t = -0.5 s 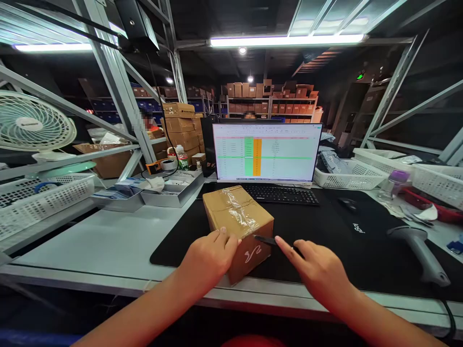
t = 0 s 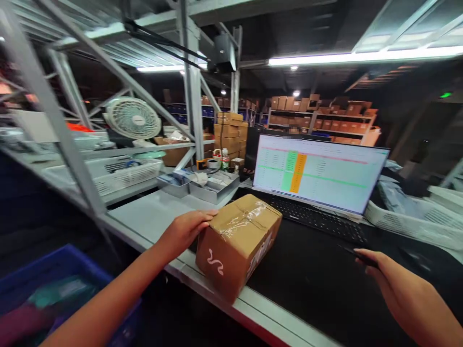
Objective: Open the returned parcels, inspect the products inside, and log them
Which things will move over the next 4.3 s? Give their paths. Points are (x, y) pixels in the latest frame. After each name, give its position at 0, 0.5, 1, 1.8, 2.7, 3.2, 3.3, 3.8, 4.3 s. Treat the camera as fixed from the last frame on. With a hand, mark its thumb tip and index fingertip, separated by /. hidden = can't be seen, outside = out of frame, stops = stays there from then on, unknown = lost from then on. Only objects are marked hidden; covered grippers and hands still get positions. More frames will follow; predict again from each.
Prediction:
taped brown cardboard box: (239, 245) (226, 237) (221, 227) (226, 222) (228, 223) (213, 214) (212, 215) (220, 212) (223, 213)
black utility knife: (362, 256) (226, 212) (213, 207) (239, 189) (270, 174) (244, 200) (248, 198) (259, 202) (271, 194)
left hand: (208, 224)/(214, 221) (200, 234)/(204, 221) (201, 226)/(203, 221) (199, 217)/(202, 216) (194, 196)/(193, 210) (196, 184)/(190, 192) (195, 187)/(188, 194) (223, 208)/(218, 200) (217, 208)/(217, 202)
right hand: (365, 269)/(354, 252) (240, 212)/(235, 212) (230, 209)/(233, 209) (250, 194)/(255, 194) (276, 182)/(276, 192) (248, 220)/(244, 231) (253, 214)/(244, 228) (257, 219)/(255, 217) (268, 208)/(268, 207)

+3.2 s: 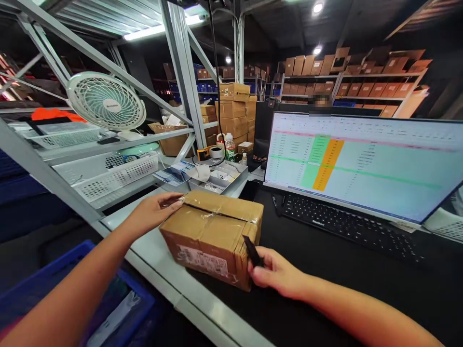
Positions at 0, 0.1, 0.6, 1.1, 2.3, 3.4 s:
taped brown cardboard box: (212, 237) (211, 238) (220, 238) (225, 238) (219, 231) (214, 245)
black utility knife: (253, 254) (260, 251) (286, 245) (307, 223) hidden outside
left hand: (184, 200)/(181, 205) (183, 203)/(178, 209) (224, 235)/(218, 218) (215, 236)/(217, 221) (223, 237)/(217, 210) (226, 240)/(220, 220)
right hand: (260, 267)/(255, 270) (268, 254)/(256, 266) (274, 250)/(270, 238) (288, 224)/(287, 219) outside (255, 234)/(242, 214)

